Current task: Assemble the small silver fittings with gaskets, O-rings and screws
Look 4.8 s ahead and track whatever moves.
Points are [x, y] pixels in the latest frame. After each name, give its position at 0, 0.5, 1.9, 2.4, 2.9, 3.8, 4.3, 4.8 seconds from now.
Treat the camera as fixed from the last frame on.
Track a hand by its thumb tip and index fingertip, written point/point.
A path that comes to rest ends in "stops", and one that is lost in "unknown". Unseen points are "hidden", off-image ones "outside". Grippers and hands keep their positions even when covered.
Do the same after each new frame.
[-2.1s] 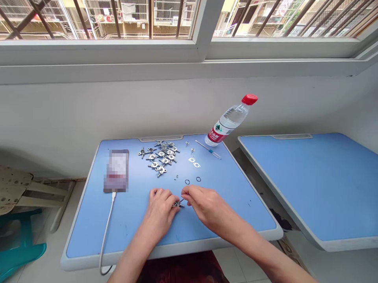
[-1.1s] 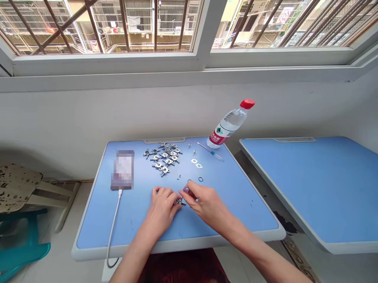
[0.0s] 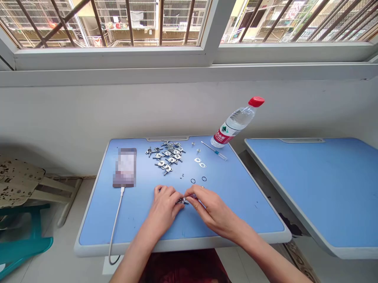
right hand: [189, 196]/[185, 202] [179, 197]/[187, 207] [179, 198]/[183, 207] [192, 192]/[191, 200] [195, 191]/[194, 201] [192, 193]/[188, 198] [194, 190]/[194, 200] [193, 188]/[189, 196]

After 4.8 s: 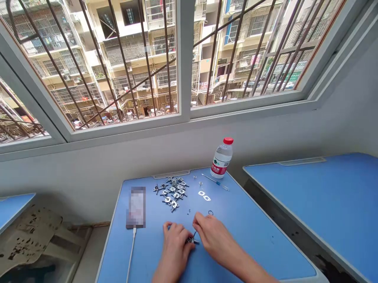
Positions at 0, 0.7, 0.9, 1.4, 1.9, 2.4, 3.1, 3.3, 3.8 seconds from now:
silver valve fitting: [191, 241] [158, 214] [159, 205] [164, 203] stops
silver valve fitting: [156, 189] [156, 189] [156, 189] [157, 186] [176, 198] [194, 229] stops
thin metal screwdriver key: [194, 233] [200, 210] [203, 208] [208, 203] [228, 209] hidden hidden hidden hidden
small silver valve lever: [201, 184] [201, 184] [201, 184] [201, 184] [201, 184] [201, 184] [202, 182] [202, 184] [194, 232]
left hand: [187, 242]/[193, 242] [161, 214]/[161, 214] [161, 206]/[160, 207] [157, 188]/[157, 183] [174, 202]/[177, 198] [189, 237]/[195, 216] [191, 235]/[195, 230] stops
right hand: [198, 223]/[195, 232] [205, 203]/[206, 211] [208, 200]/[208, 208] [214, 198]/[212, 205] [233, 188]/[227, 196] [216, 195]/[215, 202] [202, 182]/[204, 187] [203, 185]/[205, 191] [199, 232]/[198, 238]

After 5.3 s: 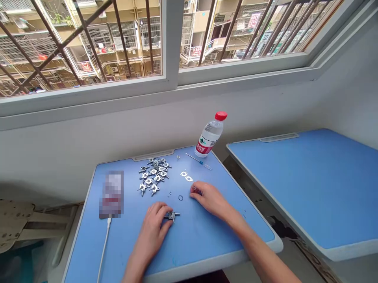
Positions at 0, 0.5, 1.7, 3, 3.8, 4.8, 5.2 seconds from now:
black rubber O-ring: [191, 194] [177, 223] hidden hidden hidden hidden hidden
flat silver gasket plate: [189, 178] [189, 178] [189, 178] [190, 179] [175, 218] stops
right hand: [192, 194]/[192, 197] [181, 225]/[177, 230] [183, 210]/[181, 215] [190, 179]/[193, 180] [179, 220]/[179, 227] [183, 217]/[182, 219] [183, 218]/[182, 220]

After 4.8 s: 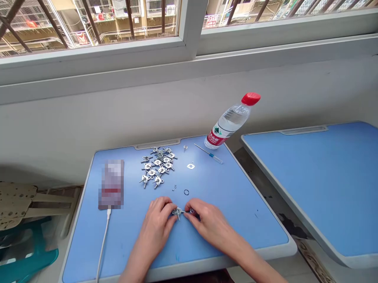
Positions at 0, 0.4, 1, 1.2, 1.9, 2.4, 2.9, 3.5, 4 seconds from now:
right hand: [188, 212]/[186, 214] [188, 213]/[186, 216] [188, 214]/[187, 218] [188, 214]/[187, 218] [181, 184]/[177, 186] [178, 184]/[172, 185] [190, 201]/[182, 205] [193, 209]/[184, 217] [189, 209]/[182, 216]

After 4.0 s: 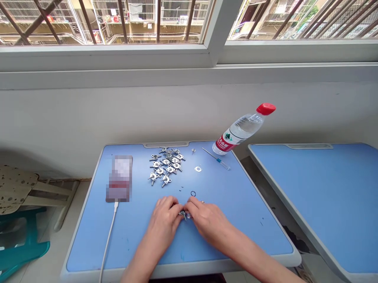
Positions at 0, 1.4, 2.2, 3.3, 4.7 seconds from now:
right hand: [197, 210]/[189, 215] [193, 211]/[185, 214] [196, 210]/[187, 211] [210, 203]/[208, 205] [188, 209]/[187, 216]

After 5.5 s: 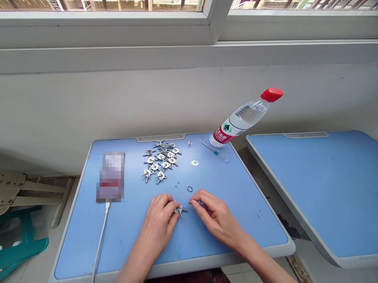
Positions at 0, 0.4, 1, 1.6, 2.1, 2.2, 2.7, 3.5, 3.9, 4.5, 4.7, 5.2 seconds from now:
thin metal screwdriver key: [200, 203] [197, 207] [191, 206] [189, 206] [187, 207] [189, 205] [190, 206] [188, 207] [187, 209] [203, 185] hidden hidden
left hand: [174, 211]/[181, 207] [174, 211]/[181, 208] [175, 212]/[181, 207] [174, 212]/[180, 208] [174, 211]/[180, 208] [174, 211]/[180, 208] [174, 212]/[180, 209] [174, 212]/[179, 209] [173, 212]/[179, 209] [172, 212]/[179, 208] [169, 213]/[178, 200] [172, 230]/[176, 214]
right hand: [193, 201]/[191, 208] [205, 199]/[199, 208] [198, 203]/[193, 210] [195, 204]/[193, 211] [193, 206]/[199, 214] [193, 202]/[188, 202] [195, 202]/[184, 200] [188, 200]/[190, 207] [194, 205]/[189, 210] [199, 188]/[196, 196] [186, 185]/[181, 187] [179, 185]/[177, 188]

